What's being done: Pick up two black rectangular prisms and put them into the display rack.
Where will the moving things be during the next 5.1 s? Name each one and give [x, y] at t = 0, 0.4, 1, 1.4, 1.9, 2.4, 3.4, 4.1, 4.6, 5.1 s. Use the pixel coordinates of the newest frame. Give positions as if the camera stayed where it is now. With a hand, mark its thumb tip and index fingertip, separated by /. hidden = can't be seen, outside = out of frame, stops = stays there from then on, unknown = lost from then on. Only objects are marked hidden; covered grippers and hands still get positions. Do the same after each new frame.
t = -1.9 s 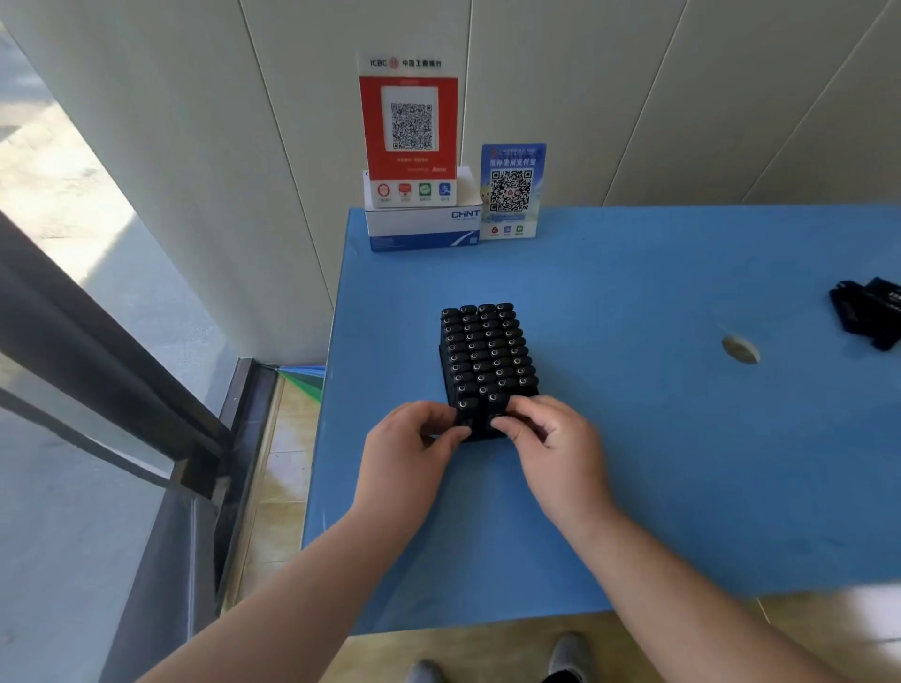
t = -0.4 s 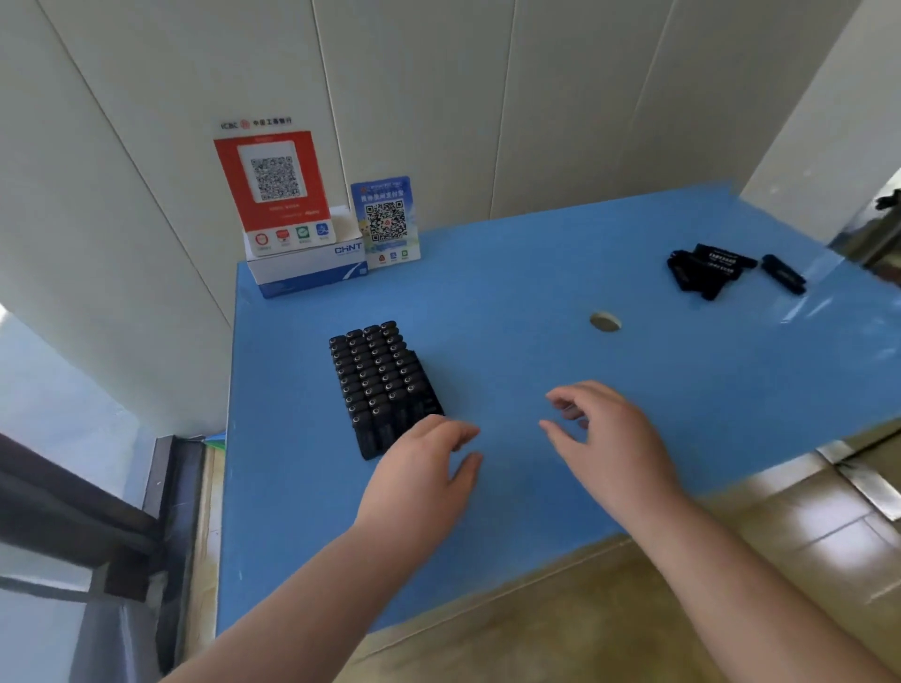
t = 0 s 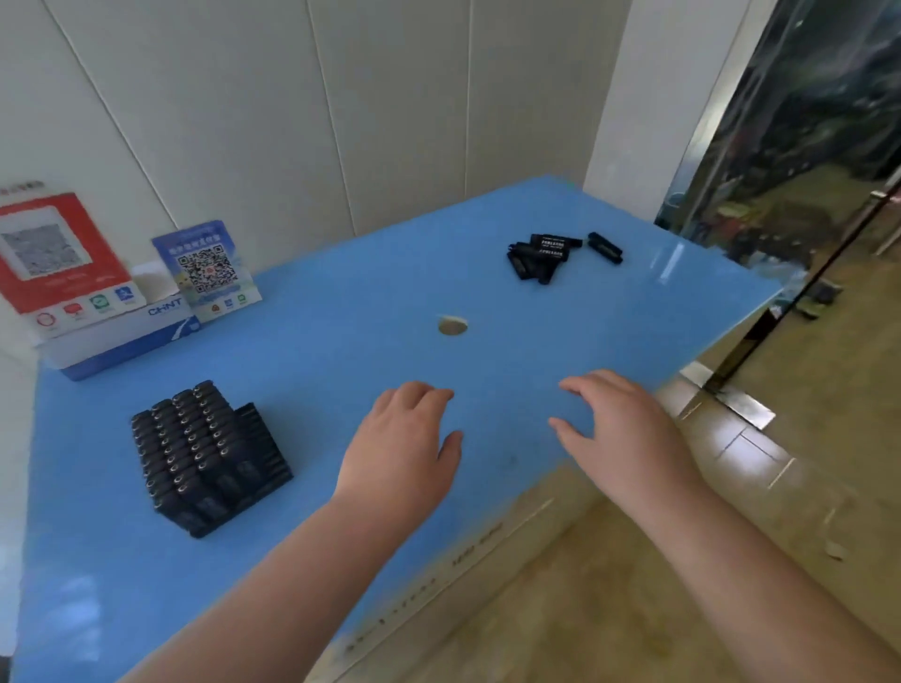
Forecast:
black lighter: [602, 251] [602, 251] [602, 251] [602, 251] [602, 251] [602, 251] [620, 242] [567, 327] [499, 540] [350, 598]
black lighter: [607, 245] [607, 245] [607, 245] [607, 245] [604, 238] [611, 237] [652, 228] [598, 297] [525, 437] [389, 517]
left hand: [458, 422]/[447, 379] [607, 377]/[580, 336] [646, 306]/[621, 279] [629, 258]/[608, 238] [612, 240]/[591, 228] [619, 240]/[596, 232] [625, 247]/[625, 242] [576, 326]/[569, 320] [506, 527]/[502, 515] [364, 585]/[324, 574]
right hand: [554, 418]/[563, 385] [699, 375]/[701, 337] [722, 306]/[715, 285] [686, 254]/[681, 245] [618, 239]/[614, 239] [627, 235]/[631, 241] [662, 233]/[657, 234] [610, 305]/[598, 296] [525, 430]/[528, 448] [383, 511]/[362, 504]

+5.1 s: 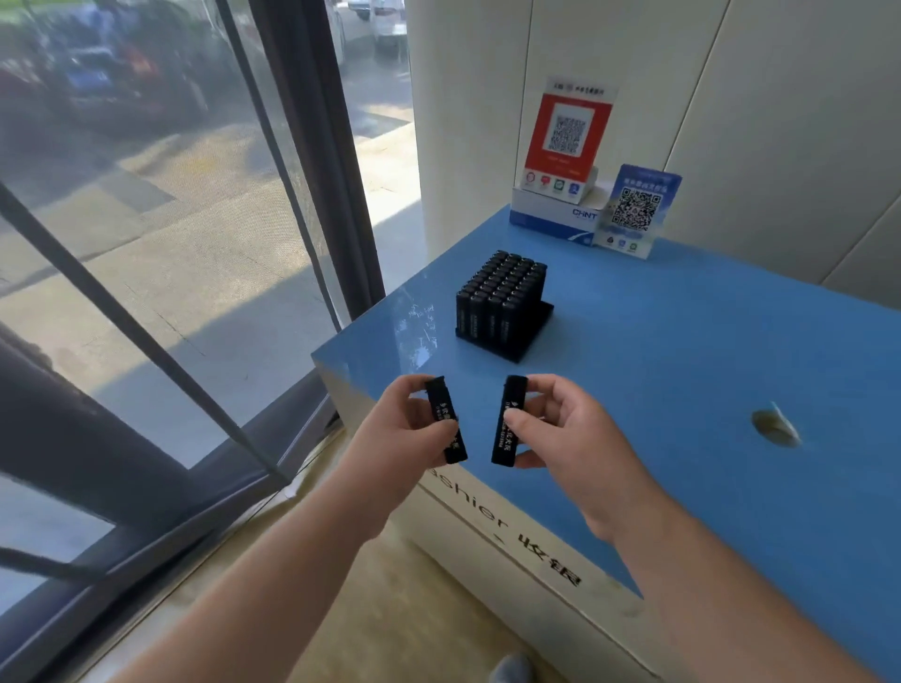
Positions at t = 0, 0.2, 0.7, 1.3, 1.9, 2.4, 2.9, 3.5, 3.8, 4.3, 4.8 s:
black lighter: [446, 420] [448, 375] [476, 291] [484, 313] [485, 319] hidden hidden hidden hidden hidden hidden
black lighter: [508, 420] [502, 370] [511, 316] [495, 304] [496, 317] [482, 311] hidden hidden hidden hidden hidden
left hand: [457, 425]/[453, 392] [449, 366]/[457, 354] [479, 281]/[483, 269] [482, 314]/[489, 308] [483, 319]/[490, 305] [479, 316]/[491, 293] [564, 416]/[601, 380] outside/[874, 629] outside outside outside
right hand: [510, 412]/[506, 392] [506, 354]/[499, 352] [526, 310]/[524, 304] [513, 316]/[509, 305] [511, 329]/[509, 319] [514, 358]/[522, 347] [684, 498]/[723, 489] outside outside outside outside

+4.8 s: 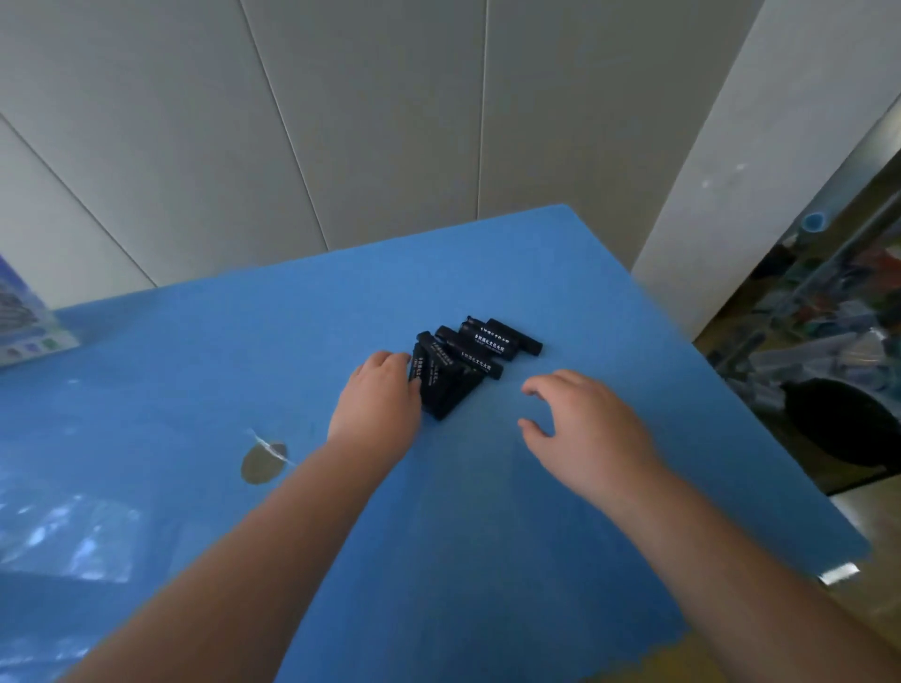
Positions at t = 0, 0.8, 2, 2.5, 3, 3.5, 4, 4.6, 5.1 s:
black lighter: [417, 366] [392, 371] [333, 466] outside hidden outside outside outside outside
black lighter: hidden [455, 350] [413, 407] outside outside outside outside outside outside
left hand: [411, 376]/[406, 365] [390, 382]/[394, 376] [332, 447]/[338, 434] outside unknown
right hand: [523, 413]/[524, 384] [459, 353]/[464, 351] [409, 415]/[400, 398] outside outside outside outside outside outside

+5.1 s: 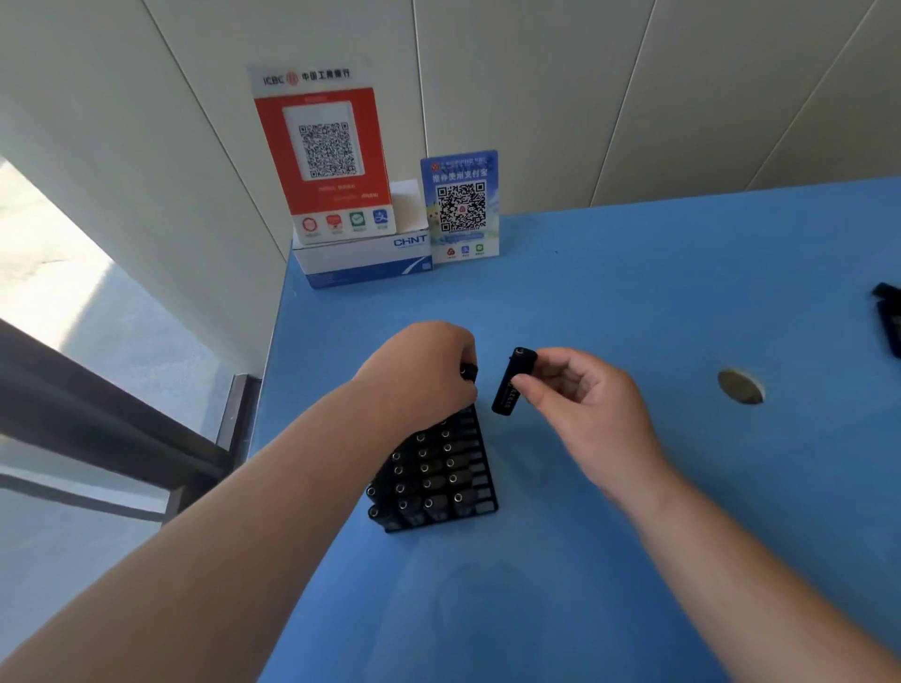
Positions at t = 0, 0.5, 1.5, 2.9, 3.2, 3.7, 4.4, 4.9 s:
black lighter: [514, 380] [476, 381] hidden hidden hidden hidden hidden hidden
left hand: [466, 376]/[468, 372] [449, 359]/[468, 358] [491, 405]/[499, 344] outside outside outside outside outside
right hand: [515, 382]/[520, 366] [480, 386]/[477, 374] [573, 420]/[585, 393] outside outside outside outside outside

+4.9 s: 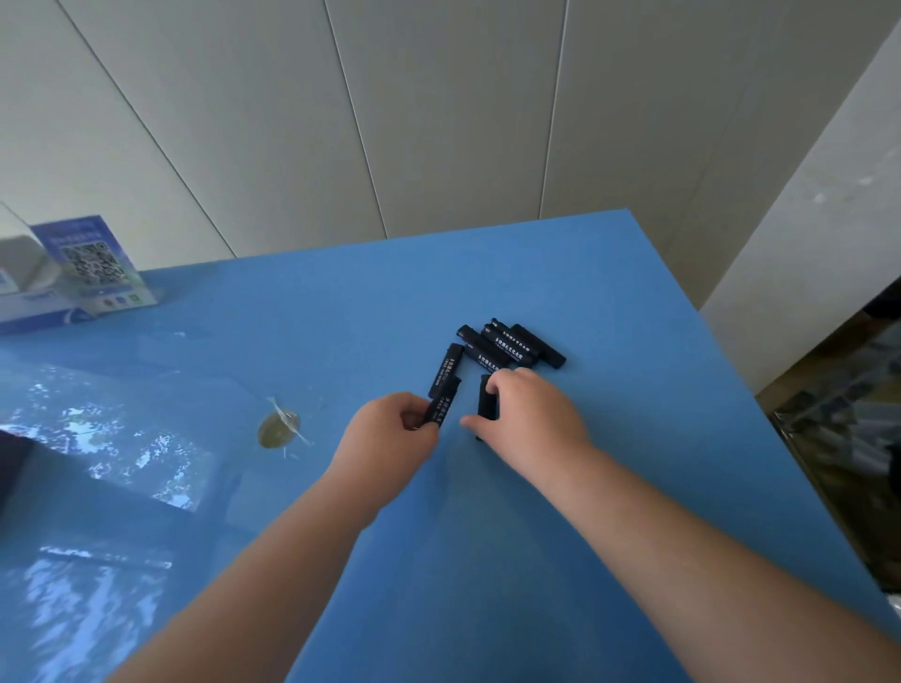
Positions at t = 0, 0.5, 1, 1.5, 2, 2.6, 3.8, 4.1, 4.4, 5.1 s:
black lighter: [442, 403] [456, 406] [363, 421] [17, 636] outside outside outside hidden hidden hidden
black lighter: [487, 401] [529, 406] [488, 408] [173, 561] outside outside [5, 447] outside outside [15, 459]
left hand: [426, 429]/[441, 421] [454, 428]/[461, 429] [364, 435]/[367, 420] outside outside outside outside outside outside outside
right hand: [464, 414]/[490, 395] [543, 426]/[535, 427] [486, 422]/[483, 418] [140, 588]/[140, 590] outside outside outside outside outside outside

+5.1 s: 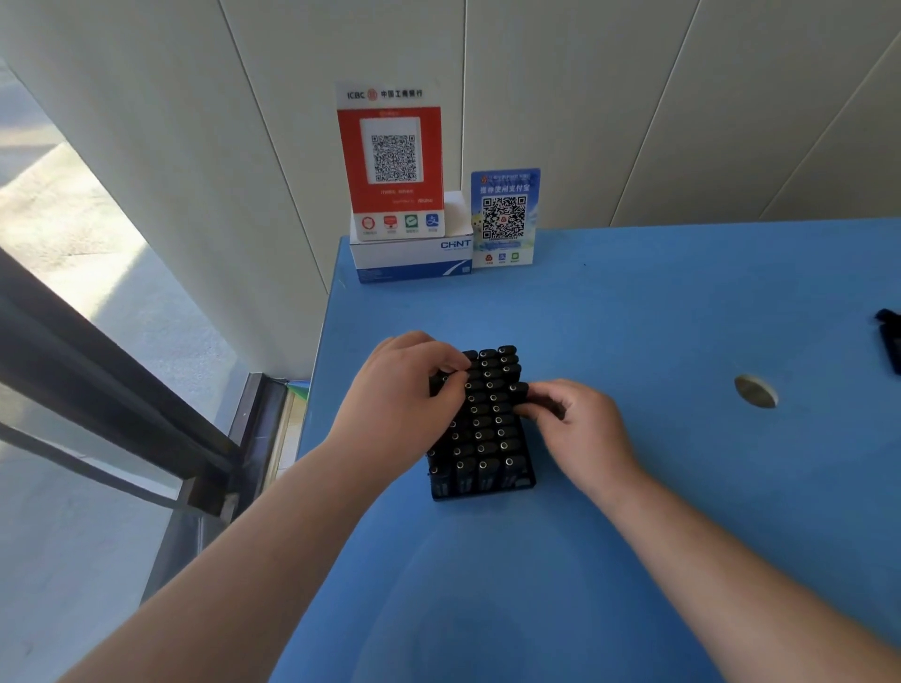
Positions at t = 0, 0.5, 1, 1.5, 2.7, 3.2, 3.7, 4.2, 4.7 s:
black lighter: [898, 349] [898, 349] [898, 349] [898, 349] [898, 349] [894, 347] outside outside outside
left hand: [458, 367]/[473, 365] [497, 396]/[499, 360] [718, 511]/[712, 438] outside outside outside/[881, 350] outside outside outside
right hand: [520, 406]/[509, 395] [587, 425]/[593, 401] outside outside outside outside outside outside outside

